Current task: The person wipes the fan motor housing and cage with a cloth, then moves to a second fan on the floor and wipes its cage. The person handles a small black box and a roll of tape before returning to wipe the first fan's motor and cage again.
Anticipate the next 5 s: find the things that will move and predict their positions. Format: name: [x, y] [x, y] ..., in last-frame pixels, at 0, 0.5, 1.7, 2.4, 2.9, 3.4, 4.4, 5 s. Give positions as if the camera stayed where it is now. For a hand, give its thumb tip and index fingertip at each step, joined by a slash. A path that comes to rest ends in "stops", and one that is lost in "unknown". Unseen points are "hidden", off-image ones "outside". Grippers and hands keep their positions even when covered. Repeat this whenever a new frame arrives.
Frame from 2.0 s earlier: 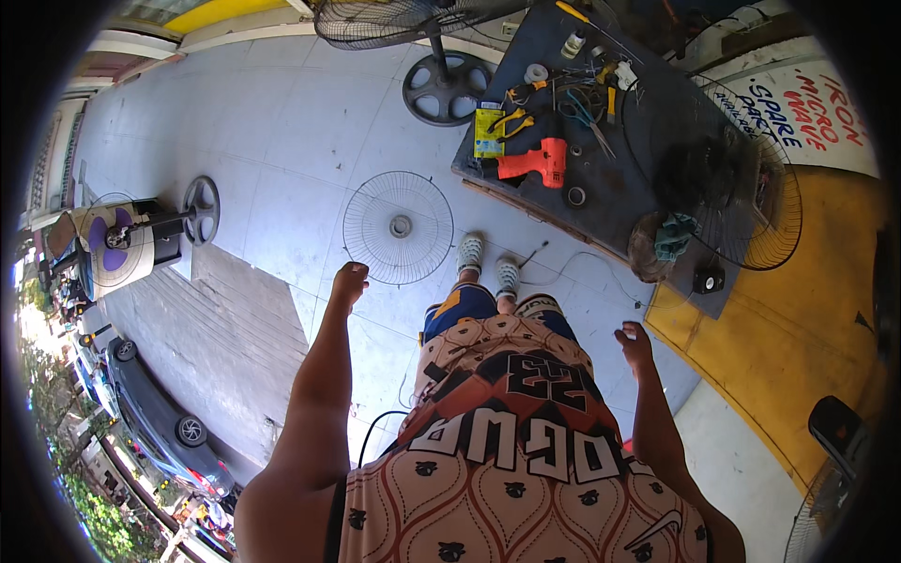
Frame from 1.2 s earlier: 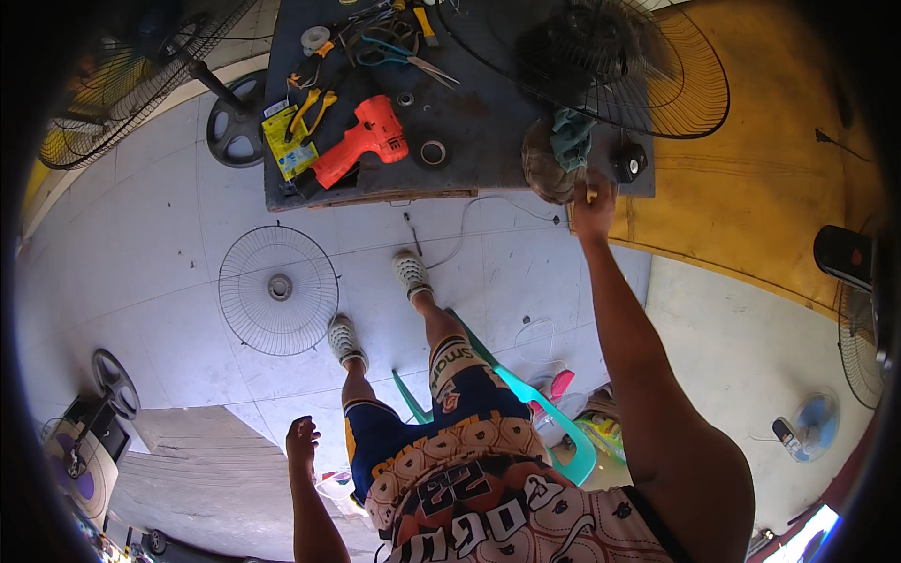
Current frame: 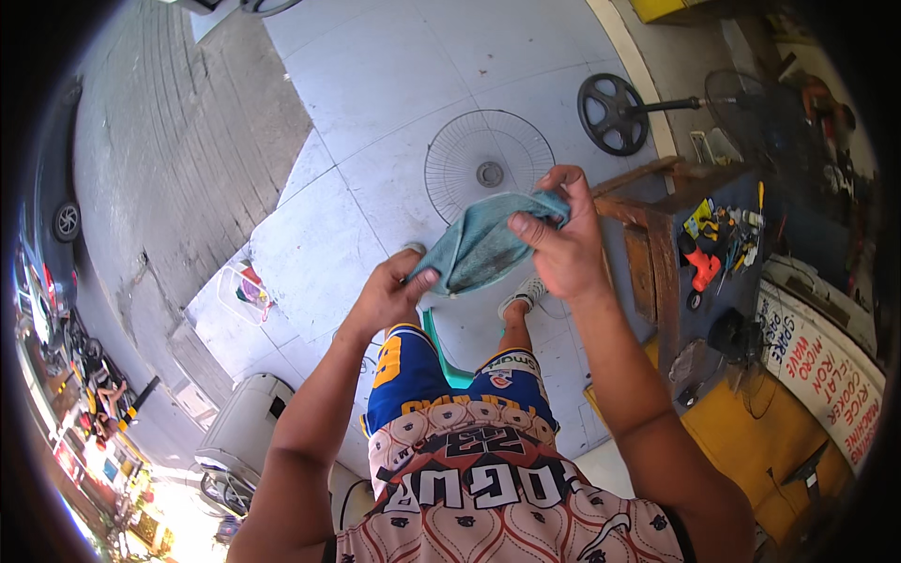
teal cleaning cloth: [486, 242] [338, 169] [411, 192] [434, 70] [557, 195] [659, 125] [285, 247] [126, 198]
round wire fan cage: [489, 172] [489, 172] [486, 173] [499, 146] [644, 57] [647, 51] outside [422, 47]
left hand: [432, 282]/[429, 274] [217, 220]/[210, 199] [407, 194]/[406, 189] [527, 106]/[511, 74] [684, 361]/[738, 302] [761, 282]/[789, 242] [269, 183]/[293, 183] [176, 101]/[161, 100]
right hand: [515, 222]/[542, 189] [352, 210]/[331, 191] [508, 219]/[507, 212] [620, 359]/[648, 237] [766, 289]/[781, 175] [844, 309]/[824, 183] [744, 529]/[798, 347] unknown

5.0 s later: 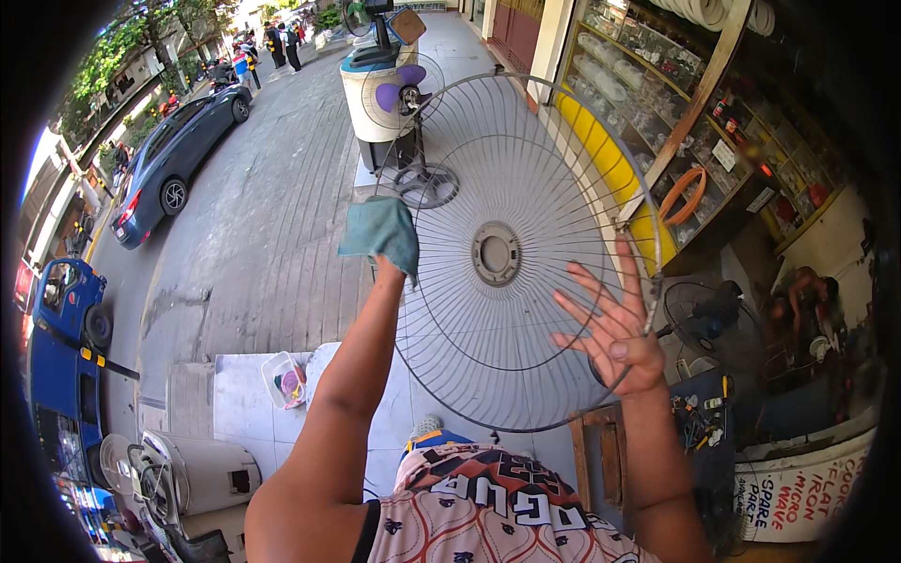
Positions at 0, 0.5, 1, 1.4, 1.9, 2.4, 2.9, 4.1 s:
teal cleaning cloth: [381, 232] [544, 320] [500, 181] [540, 248] [610, 327] [549, 304] [550, 367] [532, 156]
round wire fan cage: [497, 253] [510, 245] [488, 262] [532, 273] [564, 234] [554, 243] [563, 265] [565, 270]
left hand: [403, 221]/[397, 214] [574, 345]/[589, 314] [556, 206]/[553, 187] [555, 219]/[560, 207] [584, 375]/[581, 360] [554, 305]/[557, 277] [535, 383]/[536, 372] [549, 165]/[530, 165]
right hand: [616, 353]/[615, 248] [611, 305]/[615, 232] [563, 390]/[588, 285] [613, 364]/[635, 285] [663, 318]/[678, 271] [643, 364]/[672, 281] [651, 377]/[672, 308] [624, 420]/[668, 326]

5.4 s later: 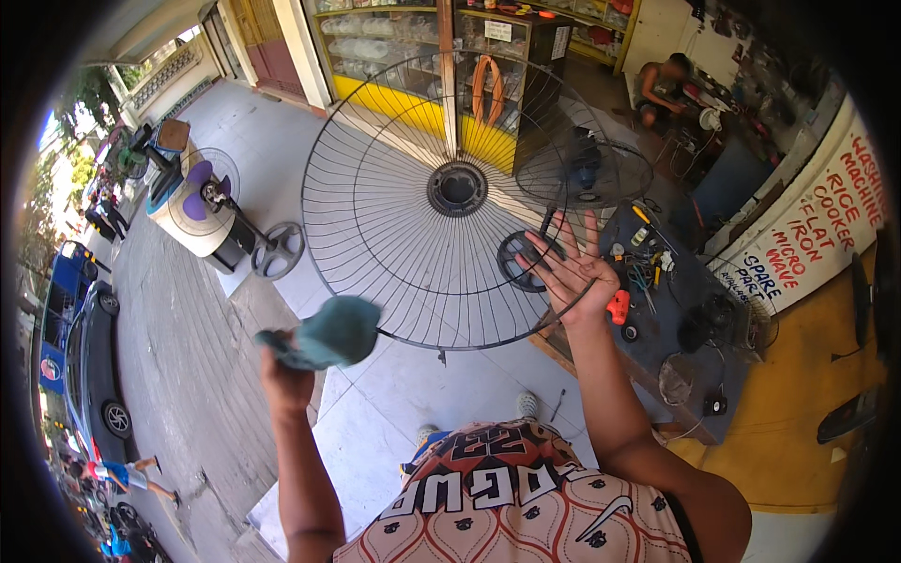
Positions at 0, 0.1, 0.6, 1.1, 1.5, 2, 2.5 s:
teal cleaning cloth: [329, 334] [279, 362] [272, 313] [232, 224] [460, 252] [310, 173] [505, 318]
round wire fan cage: [458, 189] [459, 177] [365, 222] [384, 237] [416, 237] [381, 273] [460, 201]
left hand: [261, 343]/[291, 321] [242, 373]/[266, 337] [271, 297]/[273, 298] [244, 227]/[217, 221] [474, 324]/[471, 282] [326, 140]/[324, 156] [445, 374]/[465, 356]
right hand: [586, 267]/[587, 209] [596, 267]/[593, 207] [567, 343]/[505, 271] [584, 298]/[543, 197] [548, 296]/[533, 203] [528, 341]/[522, 238] [596, 287]/[593, 212]

